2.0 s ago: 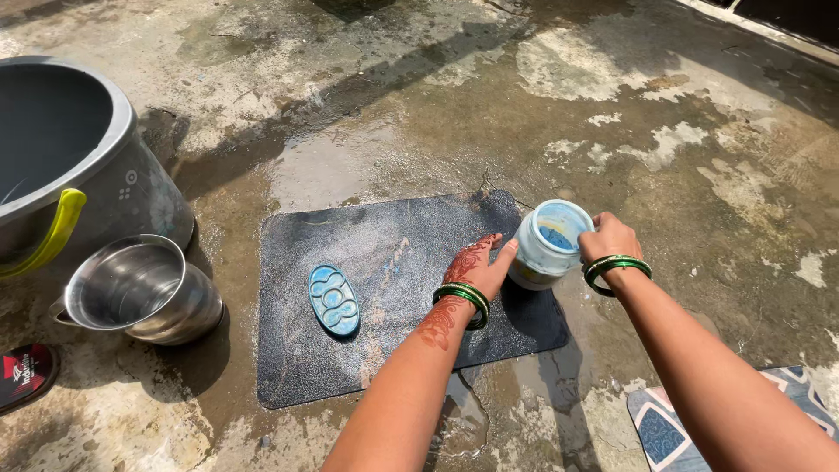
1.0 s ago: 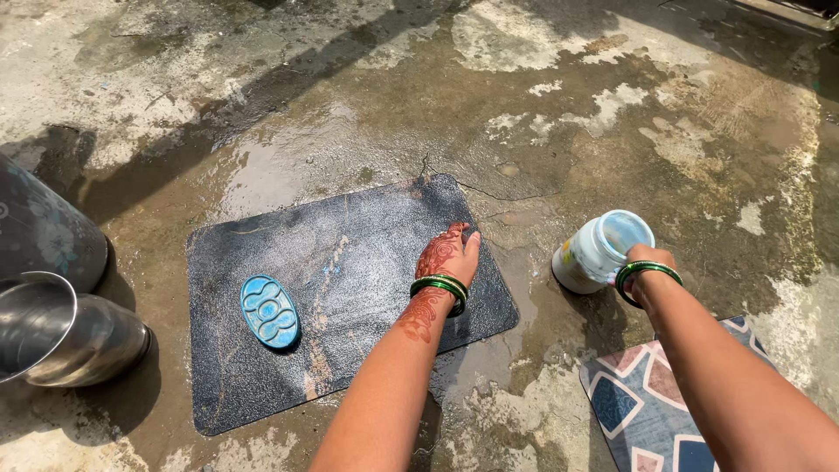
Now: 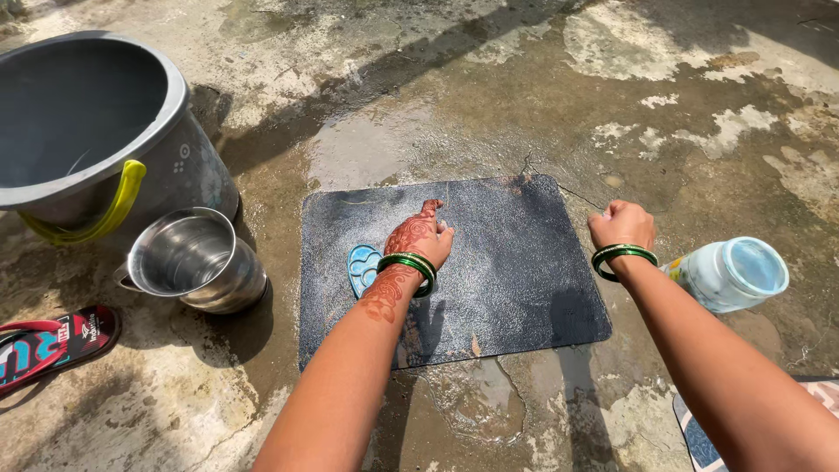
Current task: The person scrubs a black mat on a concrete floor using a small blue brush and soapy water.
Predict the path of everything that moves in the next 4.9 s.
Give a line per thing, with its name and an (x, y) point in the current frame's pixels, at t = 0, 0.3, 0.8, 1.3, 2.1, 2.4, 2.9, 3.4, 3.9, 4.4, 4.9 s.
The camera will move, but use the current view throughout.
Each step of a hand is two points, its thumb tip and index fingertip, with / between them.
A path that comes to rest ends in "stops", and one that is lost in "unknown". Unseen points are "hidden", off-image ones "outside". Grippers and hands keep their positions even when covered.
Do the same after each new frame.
stainless steel jug: (195, 262) (195, 262) (195, 262) (195, 262) (192, 265) (190, 264) (124, 291) (92, 302) (83, 307) stops
left hand: (450, 233)/(438, 204) (358, 244)/(353, 231) (298, 305)/(292, 294) (288, 287)/(267, 276) (169, 334)/(150, 319) (164, 320)/(157, 320) (41, 309)/(113, 310) (33, 345)/(51, 351) (246, 314)/(252, 312) (313, 302)/(300, 305) (321, 297)/(291, 297)
right hand: (605, 221)/(608, 226) (476, 252)/(477, 251) (367, 285)/(380, 259) (311, 299)/(318, 271) (244, 297)/(242, 267) (224, 300)/(230, 270) (188, 340)/(192, 302) (164, 342)/(159, 310) (243, 312)/(253, 289) (332, 289)/(335, 267) (362, 281)/(393, 250)

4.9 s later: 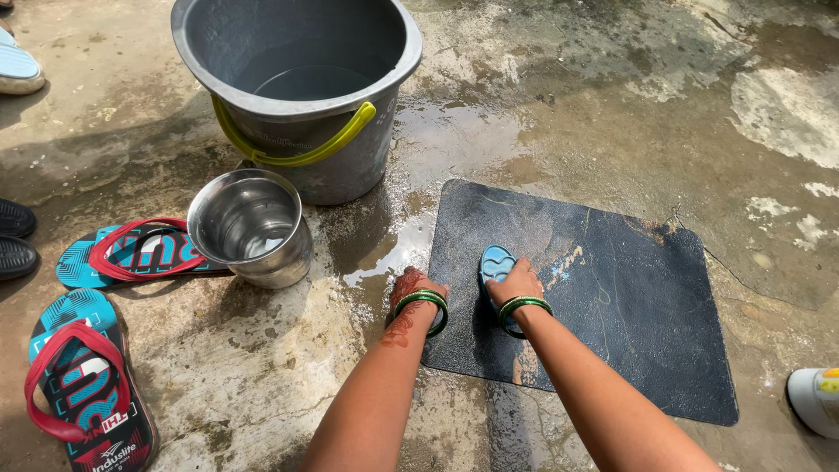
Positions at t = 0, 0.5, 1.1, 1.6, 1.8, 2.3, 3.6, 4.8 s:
small blue oval scrub brush: (502, 282) (493, 286) (420, 291) (420, 291) (420, 291) (420, 291) (402, 290) (400, 282)
black rectangular mat: (574, 296) (575, 298) (533, 299) (516, 302) (509, 305) stops
left hand: (447, 285)/(413, 275) (440, 285)/(426, 266) (388, 283)/(384, 265) (353, 275)/(352, 270) (354, 283)/(351, 266) (370, 331)/(374, 285) (355, 340)/(358, 314) (343, 366)/(345, 319)
right hand: (489, 282)/(526, 261) (506, 274)/(518, 262) (480, 299)/(484, 264) (441, 318)/(483, 266) (451, 319)/(518, 263) (501, 282)/(498, 282) (359, 316)/(364, 275) (391, 290)/(400, 253)

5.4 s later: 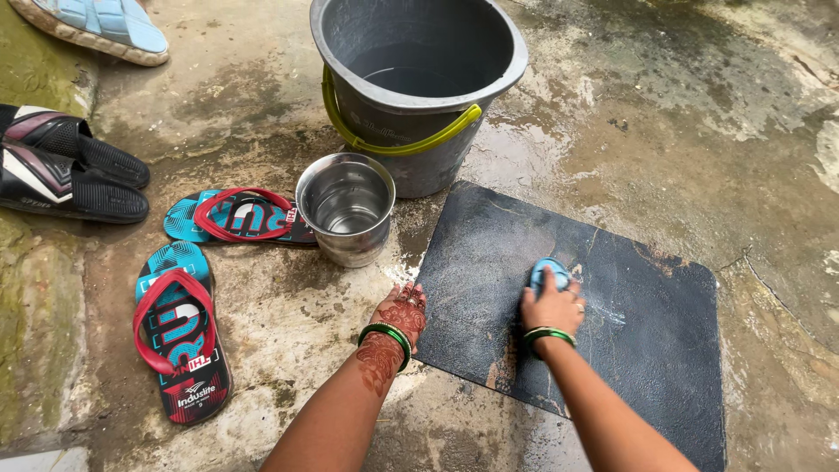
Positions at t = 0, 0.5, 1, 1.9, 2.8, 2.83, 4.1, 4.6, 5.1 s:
small blue oval scrub brush: (548, 287) (521, 284) (561, 315) (641, 356) (542, 322) (560, 326) (535, 347) (571, 354) (466, 300)
left hand: (417, 347)/(417, 296) (395, 286)/(400, 278) (406, 303)/(409, 286) (413, 346)/(421, 284) (411, 305)/(410, 289) (413, 305)/(411, 290) (409, 347)/(417, 289) (413, 351)/(419, 287) (406, 350)/(413, 287)
right hand: (528, 291)/(550, 269) (503, 294)/(519, 265) (536, 316)/(568, 302) (615, 347)/(659, 337) (521, 328)/(551, 297) (537, 331)/(569, 301) (510, 357)/(540, 319) (546, 352)/(583, 332) (449, 316)/(464, 272)

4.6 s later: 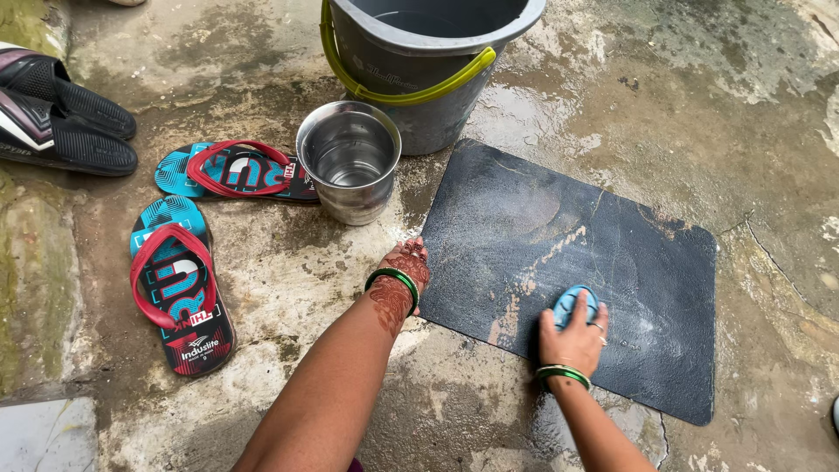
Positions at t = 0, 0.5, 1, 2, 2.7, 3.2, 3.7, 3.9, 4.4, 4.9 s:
small blue oval scrub brush: (573, 315) (470, 261) (663, 330) (683, 333) (456, 268) (444, 229) (429, 263) (424, 263) (445, 224) (428, 251)
left hand: (416, 312)/(422, 250) (409, 312)/(415, 249) (411, 307)/(416, 253) (413, 265)/(411, 251) (393, 302)/(390, 236) (407, 292)/(391, 247) (396, 298)/(389, 248) (390, 298)/(389, 256) (393, 300)/(389, 258) (392, 292)/(385, 242)
right hand: (549, 312)/(586, 293) (454, 277)/(469, 233) (635, 315)/(683, 309) (659, 323)/(702, 316) (438, 286)/(452, 240) (440, 255)/(435, 211) (436, 292)/(414, 249) (427, 290)/(407, 254) (437, 242)/(427, 213) (420, 266)/(411, 236)

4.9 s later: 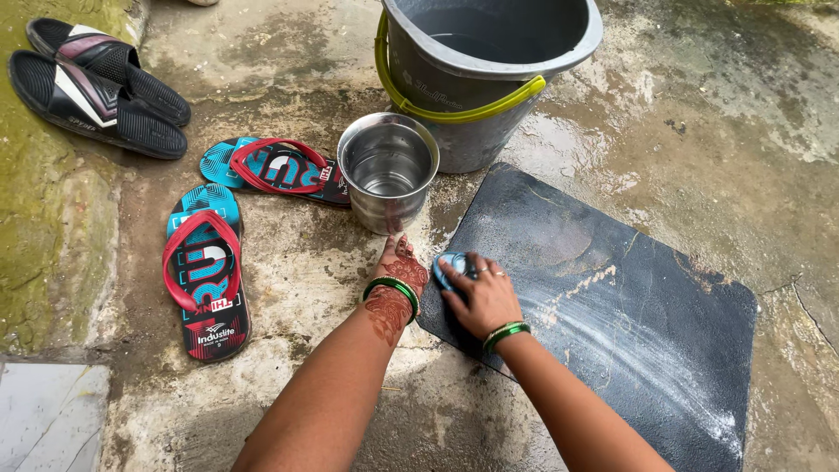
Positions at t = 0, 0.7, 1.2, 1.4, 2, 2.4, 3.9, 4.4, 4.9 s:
small blue oval scrub brush: (455, 278) (654, 320) (449, 277) (498, 270) (591, 278) (480, 260) (525, 334) (471, 307) (633, 359)
left hand: (413, 313)/(411, 262) (401, 282)/(404, 284) (412, 281)/(408, 280) (404, 282)/(404, 279) (405, 276)/(407, 276) (415, 288)/(430, 257) (438, 296)/(454, 262) (435, 298)/(449, 262) (428, 324)/(448, 266)
right hand: (445, 292)/(440, 260) (624, 309)/(660, 305) (431, 282)/(449, 253) (478, 270)/(500, 244) (566, 277)/(594, 265) (464, 272)/(471, 242) (518, 360)/(510, 325) (457, 320)/(468, 284) (612, 345)/(640, 336)

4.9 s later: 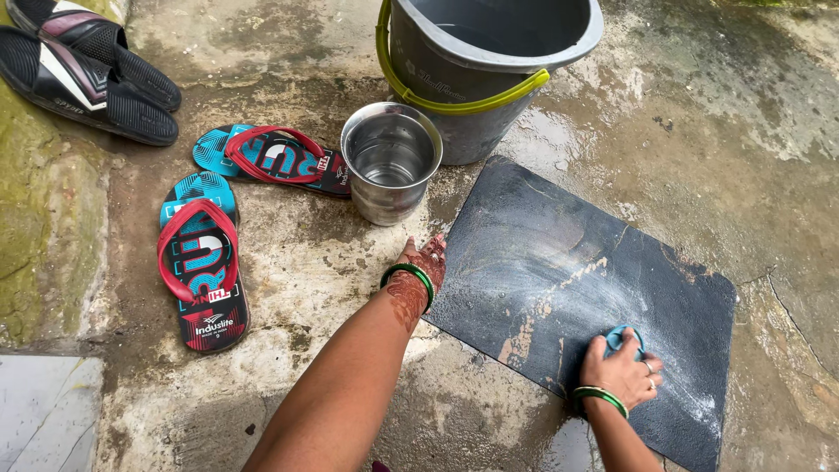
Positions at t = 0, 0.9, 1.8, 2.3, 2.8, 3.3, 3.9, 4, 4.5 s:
small blue oval scrub brush: (621, 351) (603, 339) (490, 275) (663, 353) (456, 301) (462, 244) (519, 206) (557, 222) (663, 327)
left hand: (424, 316)/(444, 259) (424, 274)/(431, 257) (420, 297)/(451, 255) (422, 298)/(439, 253) (409, 317)/(427, 235) (426, 312)/(439, 227) (420, 299)/(453, 236) (422, 297)/(453, 238) (423, 310)/(451, 246)
right hand: (601, 338)/(628, 330) (583, 330)/(609, 319) (470, 279)/(490, 253) (644, 343)/(673, 336) (444, 323)/(452, 281) (461, 265)/(447, 237) (508, 219)/(512, 195) (538, 231)/(549, 209) (642, 314)/(665, 311)

